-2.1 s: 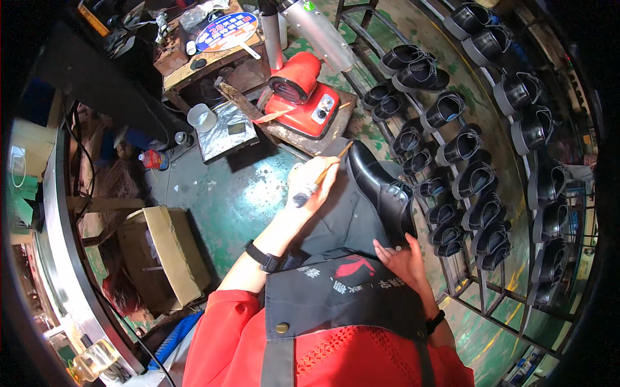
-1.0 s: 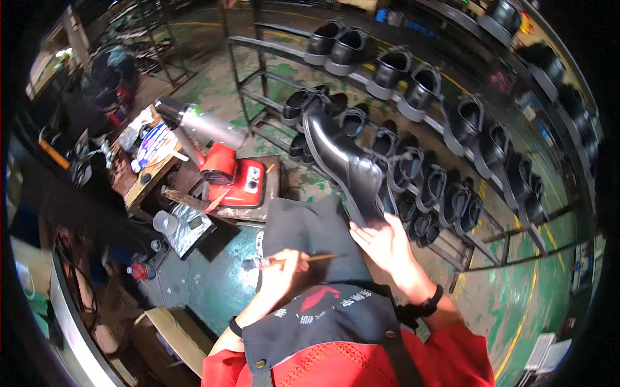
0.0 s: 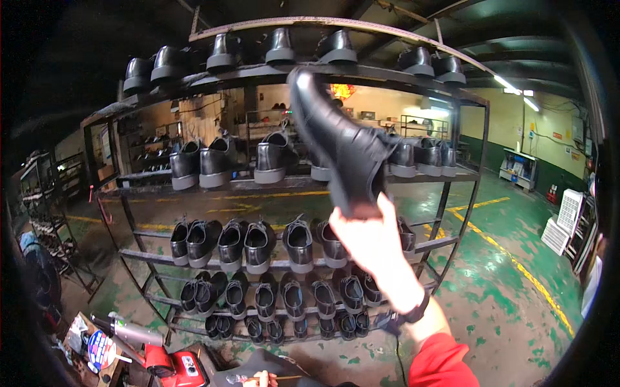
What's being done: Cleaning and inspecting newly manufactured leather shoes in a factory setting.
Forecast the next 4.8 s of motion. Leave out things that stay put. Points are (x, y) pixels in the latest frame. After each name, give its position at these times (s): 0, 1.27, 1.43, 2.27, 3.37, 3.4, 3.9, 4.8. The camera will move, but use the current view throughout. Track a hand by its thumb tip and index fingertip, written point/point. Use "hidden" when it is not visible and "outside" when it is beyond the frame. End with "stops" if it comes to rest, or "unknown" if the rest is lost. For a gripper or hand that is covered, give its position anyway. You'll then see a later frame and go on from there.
wooden-handled brush with wrapped end: (266, 378) hidden hidden (226, 379) (196, 383) (196, 383) outside outside
black leather shoe: (344, 143) (381, 46) (387, 52) hidden hidden hidden hidden hidden
black leather shoe: (336, 48) (336, 48) (335, 45) (245, 312) (199, 339) (199, 339) (193, 342) (203, 370)
left hand: (263, 372)/(273, 377) (270, 368)/(271, 371) (269, 372)/(274, 375) (209, 370)/(213, 363) (177, 370)/(174, 369) (177, 370)/(174, 369) (180, 379)/(179, 379) outside
right hand: (343, 224)/(338, 219) (367, 44)/(392, 35) (335, 48)/(368, 36) (285, 317)/(291, 297) (219, 322)/(215, 316) (218, 322)/(215, 315) (200, 322)/(201, 321) (201, 354)/(192, 341)

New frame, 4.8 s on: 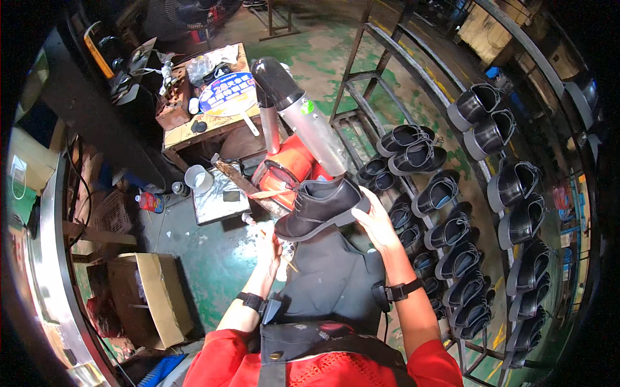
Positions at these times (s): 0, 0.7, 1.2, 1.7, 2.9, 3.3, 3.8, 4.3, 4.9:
wooden-handled brush with wrapped end: (271, 244) (293, 232) (290, 229) (297, 212) (298, 254) (323, 253) (360, 269) (399, 283) (380, 268)
black leather shoe: (322, 208) (353, 204) (348, 199) (357, 195) (370, 265) (381, 273) (401, 284) hidden hidden
left hand: (270, 224)/(270, 229) (298, 212)/(296, 215) (296, 204)/(294, 203) (310, 200)/(303, 185) (314, 251)/(319, 235) (344, 252)/(348, 236) (369, 247)/(370, 225) (415, 293)/(420, 285) (389, 281)/(394, 278)
right hand: (352, 212)/(357, 186) (392, 217)/(401, 185) (393, 200)/(396, 176) (401, 200)/(405, 176) (395, 291)/(414, 258) (387, 313)/(390, 307) (434, 320)/(452, 302) unknown

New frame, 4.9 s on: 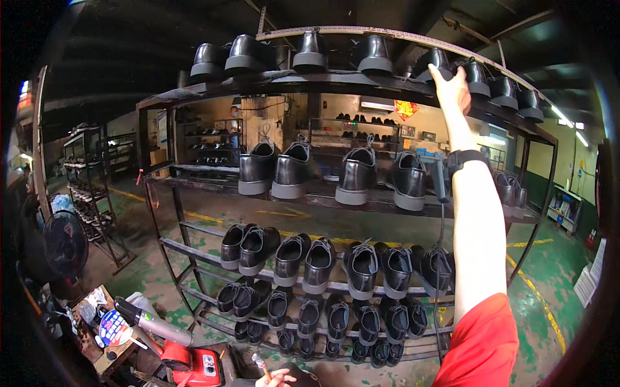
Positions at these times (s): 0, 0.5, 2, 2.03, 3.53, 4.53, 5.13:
wooden-handled brush with wrapped end: (266, 372) (263, 375) (214, 386) (214, 386) outside outside outside
black leather shoe: (375, 55) (379, 49) (231, 348) (230, 347) (222, 374) (225, 356) (230, 367)
left hand: (279, 374)/(286, 371) (277, 378)/(284, 376) (195, 370)/(202, 368) (194, 370)/(201, 368) outside (204, 384)/(210, 381) outside/(204, 384)
right hand: (432, 68)/(460, 67) (378, 57)/(407, 53) (269, 335)/(262, 336) (268, 334)/(261, 335) (237, 355)/(231, 343) (248, 335)/(242, 324) (242, 357)/(241, 349)

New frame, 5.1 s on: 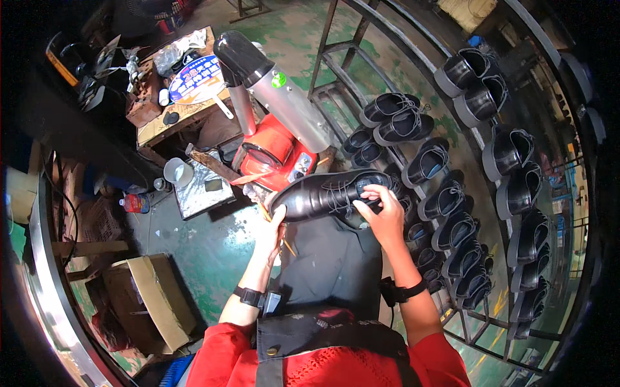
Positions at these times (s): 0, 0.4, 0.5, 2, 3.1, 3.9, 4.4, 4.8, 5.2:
wooden-handled brush with wrapped end: (271, 223) (281, 219) (283, 213) (309, 271) (295, 271) (288, 274) (303, 269) (303, 270) (278, 274)
black leather shoe: (331, 195) (337, 186) (339, 181) (353, 278) hidden (353, 272) stops
left hand: (285, 208)/(278, 195) (295, 203)/(284, 188) (297, 198)/(286, 183) (313, 274)/(319, 265) (304, 272)/(309, 261) (308, 274)/(311, 264) (317, 270)/(320, 260) (318, 270)/(321, 260) (270, 258)/(286, 245)
right hand: (362, 200)/(370, 190) (407, 196)/(401, 207) (410, 198)/(405, 209) (384, 304)/(405, 273) unknown

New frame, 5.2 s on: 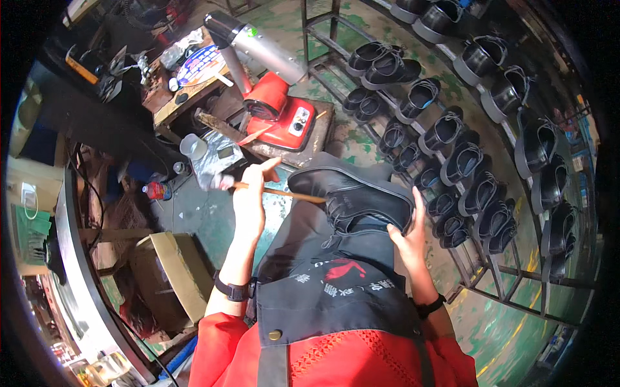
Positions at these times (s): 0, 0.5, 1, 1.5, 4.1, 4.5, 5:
wooden-handled brush with wrapped end: (269, 191) (347, 221) (307, 208) (249, 208) hidden hidden (337, 196)
left hand: (257, 170)/(275, 164) (366, 214)/(371, 215) (317, 200)/(325, 201) (257, 200)/(261, 202) (372, 185)/(377, 178) (390, 181)/(393, 168) (346, 196)/(351, 196)
right hand: (390, 227)/(414, 189) (384, 231)/(416, 189) (390, 233)/(415, 190) (403, 226)/(408, 202) unknown

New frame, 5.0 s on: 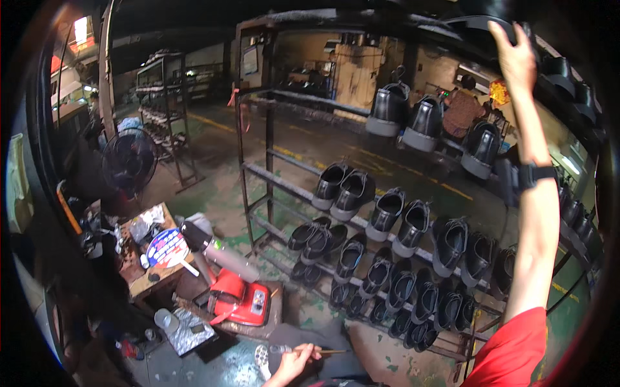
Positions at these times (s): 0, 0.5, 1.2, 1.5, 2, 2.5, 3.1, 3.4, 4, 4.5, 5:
wooden-handled brush with wrapped end: (308, 351) (286, 348) (263, 335) (258, 330) (256, 334) (253, 352) (249, 356) (254, 344) (250, 327) (240, 329) (237, 350)
black leather shoe: (484, 17) (369, 302) (302, 296) (291, 288) (284, 287) (277, 304) (272, 314) (283, 304) (289, 293) (284, 293) (271, 313)
left hand: (316, 350)/(319, 349) (280, 325)/(288, 318) (255, 314)/(259, 313) (244, 309)/(250, 304) (241, 315)/(245, 313) (239, 338)/(244, 335) (239, 348)/(240, 347) (246, 332)/(247, 329) (253, 314)/(243, 307) (249, 321)/(240, 311) (244, 344)/(237, 336)
right hand: (500, 27)/(525, 28) (425, 316)/(426, 297) (349, 286)/(340, 281) (337, 276)/(326, 274) (326, 271)/(318, 271) (309, 283)/(305, 278) (302, 292)/(295, 280) (317, 283)/(309, 272) (326, 271)/(319, 263) (318, 265)/(311, 255) (297, 288)/(292, 271)

